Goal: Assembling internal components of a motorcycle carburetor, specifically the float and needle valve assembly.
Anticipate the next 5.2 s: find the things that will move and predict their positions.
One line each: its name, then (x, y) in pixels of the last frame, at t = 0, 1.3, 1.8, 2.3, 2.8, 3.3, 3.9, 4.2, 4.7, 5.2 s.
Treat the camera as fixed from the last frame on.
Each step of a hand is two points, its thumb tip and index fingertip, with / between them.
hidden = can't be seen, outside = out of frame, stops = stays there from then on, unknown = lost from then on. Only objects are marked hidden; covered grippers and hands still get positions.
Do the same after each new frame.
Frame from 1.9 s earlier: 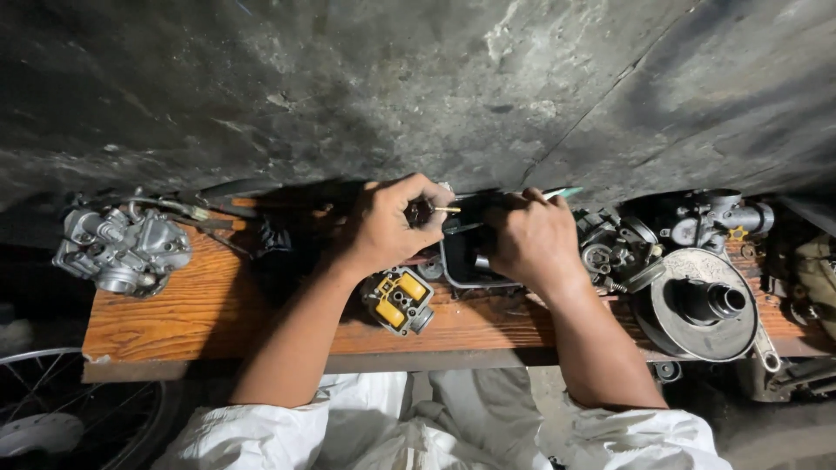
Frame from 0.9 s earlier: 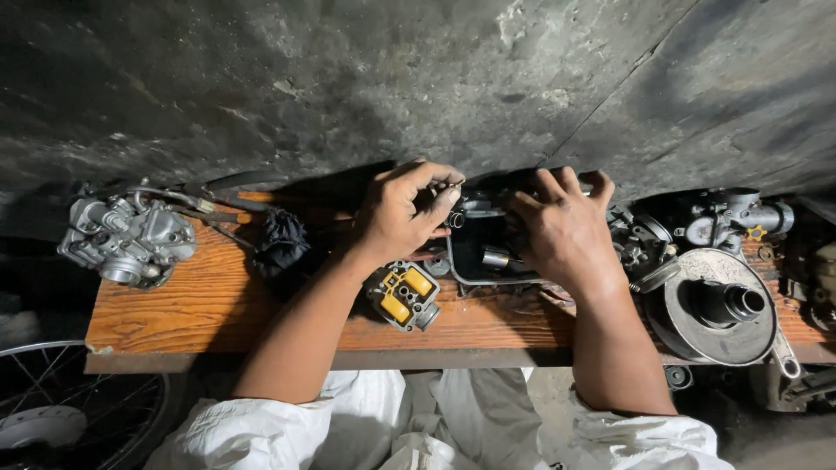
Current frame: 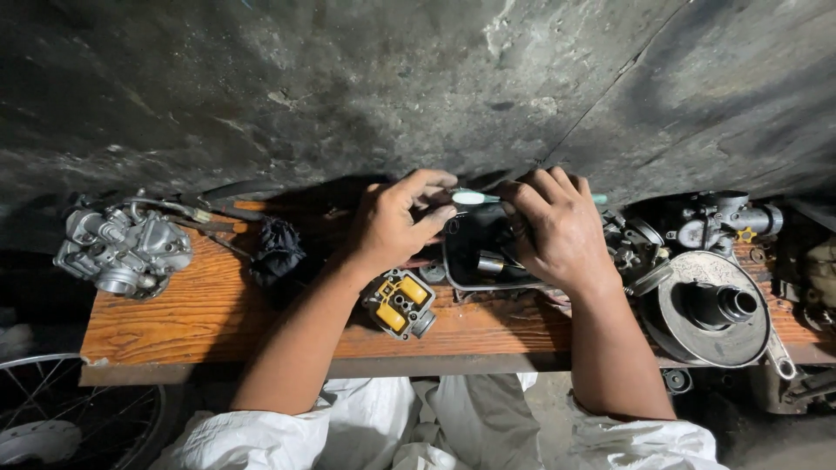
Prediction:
green and white toothbrush: (528, 198) (555, 204) (565, 204) (539, 212) (555, 206) (545, 213) (548, 213) (543, 214) (556, 204) (552, 206)
small brass jet tube: (451, 198) (461, 211) (458, 204) (458, 215) (460, 214) (462, 218) (464, 218) (460, 216) stops
right hand: (510, 212)/(502, 195) (514, 219)/(530, 216) (530, 209)/(538, 203) (506, 220)/(511, 213) (518, 212)/(527, 210) (504, 218)/(513, 215) (513, 215)/(518, 213) (507, 219)/(509, 215) (512, 228)/(520, 220) (515, 212)/(517, 205)

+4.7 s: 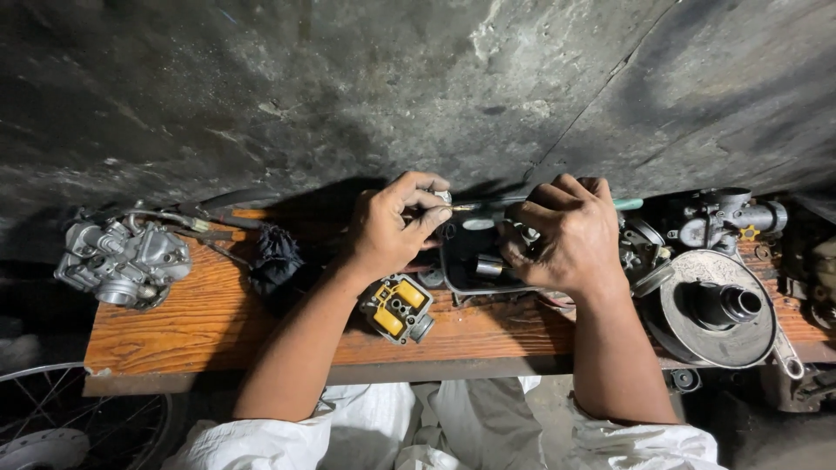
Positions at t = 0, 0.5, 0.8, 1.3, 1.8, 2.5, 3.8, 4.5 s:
green and white toothbrush: (551, 204) (548, 206) (540, 207) (539, 207) (536, 208) (540, 211) (531, 219) (534, 216)
small brass jet tube: (460, 208) (459, 213) (451, 203) (447, 194) (450, 198) stops
left hand: (441, 207)/(444, 185) (447, 208)/(454, 191) (441, 207)/(453, 201) (435, 196)/(443, 190) (444, 200)/(445, 197) (441, 196)/(440, 197) (444, 202)/(439, 204) (439, 199)/(434, 206)
right hand: (508, 229)/(516, 221) (510, 213)/(512, 206) (503, 215)/(507, 209) (500, 211)/(506, 206) (495, 216)/(500, 208) (500, 220)/(507, 214) (487, 223)/(494, 225) (495, 225)/(503, 221)

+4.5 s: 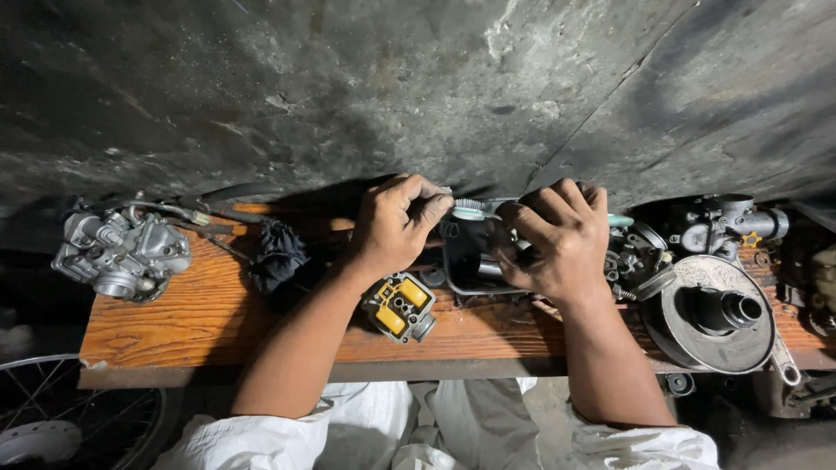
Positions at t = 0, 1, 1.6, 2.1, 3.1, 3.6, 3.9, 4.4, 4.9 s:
green and white toothbrush: (541, 217) (535, 222) (550, 217) (544, 217) (549, 217) (541, 235) (541, 243) (528, 237) (530, 247)
small brass jet tube: (455, 201) (455, 204) (452, 195) (452, 196) (444, 195) (439, 188) (426, 195) hidden hidden
left hand: (446, 198)/(440, 205) (444, 196)/(442, 205) (444, 194)/(447, 195) (442, 197)/(446, 195) (435, 194)/(439, 195) (425, 190)/(433, 186) (411, 194)/(423, 191) (386, 296)/(399, 299) (391, 308)/(406, 307)
right hand: (502, 225)/(509, 222) (495, 230)/(497, 228) (515, 211)/(518, 212) (508, 215)/(513, 208) (511, 207)/(520, 198) (507, 249)/(509, 225) (495, 241)/(504, 221) (460, 211)/(474, 204) (458, 225)/(461, 221)

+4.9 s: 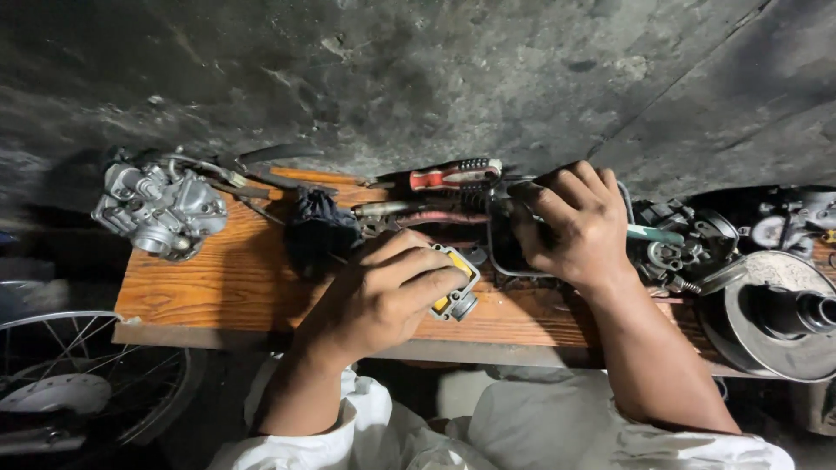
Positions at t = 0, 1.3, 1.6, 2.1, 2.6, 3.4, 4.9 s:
carburetor body with yellow floats: (444, 282) (442, 283) (444, 286) (454, 287) (456, 288) (461, 280) (463, 268)
left hand: (453, 279)/(467, 279) (423, 316)/(447, 240) (426, 311)/(453, 245) (443, 328)/(447, 264) (445, 330)/(450, 263) (448, 314)/(453, 253) (462, 308)/(448, 252)
right hand: (518, 200)/(522, 196) (462, 293)/(451, 277) (464, 289)/(452, 277) (452, 286)/(457, 279) (457, 290)/(457, 284) (459, 281)/(463, 276) (460, 279)/(469, 270)

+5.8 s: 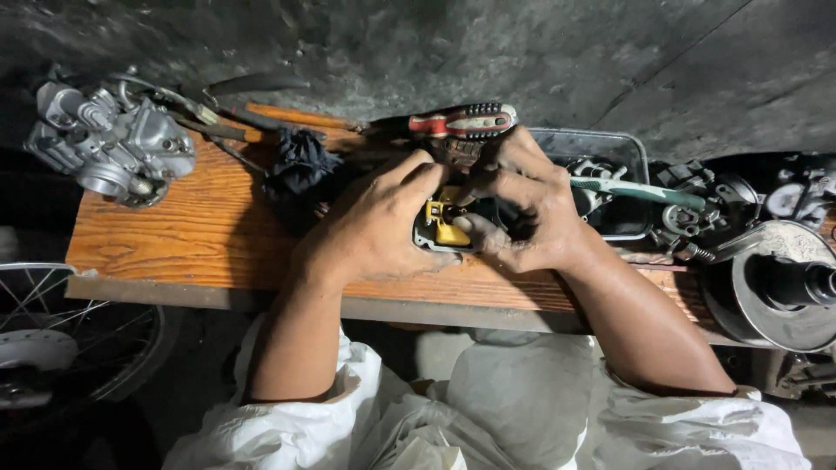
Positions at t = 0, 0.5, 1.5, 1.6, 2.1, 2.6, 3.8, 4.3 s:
right hand: (447, 218)/(453, 205) (454, 206)/(462, 198) (460, 200)/(461, 200) (459, 200)/(465, 193) (454, 200)/(462, 194) (458, 199)/(463, 196) stops

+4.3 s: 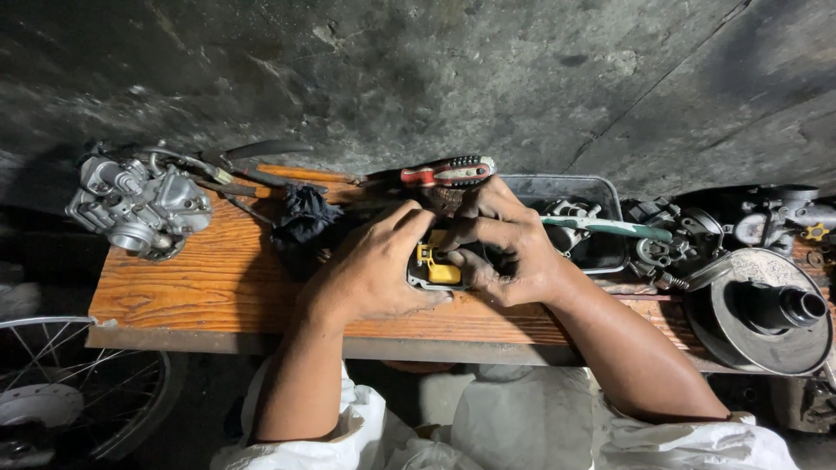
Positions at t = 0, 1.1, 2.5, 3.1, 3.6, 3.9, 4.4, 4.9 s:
left hand: (446, 294)/(434, 229) (443, 296)/(432, 234) (442, 296)/(426, 238) (443, 295)/(429, 235) (444, 296)/(433, 228) (441, 294)/(430, 233) (459, 319)/(434, 238) (368, 234)/(375, 197)
right hand: (447, 253)/(449, 249) (449, 251)/(450, 247) (443, 251)/(448, 246) (447, 251)/(451, 241) (443, 254)/(445, 245) (444, 256)/(451, 246) (471, 222)/(471, 214) (467, 208)/(479, 210)

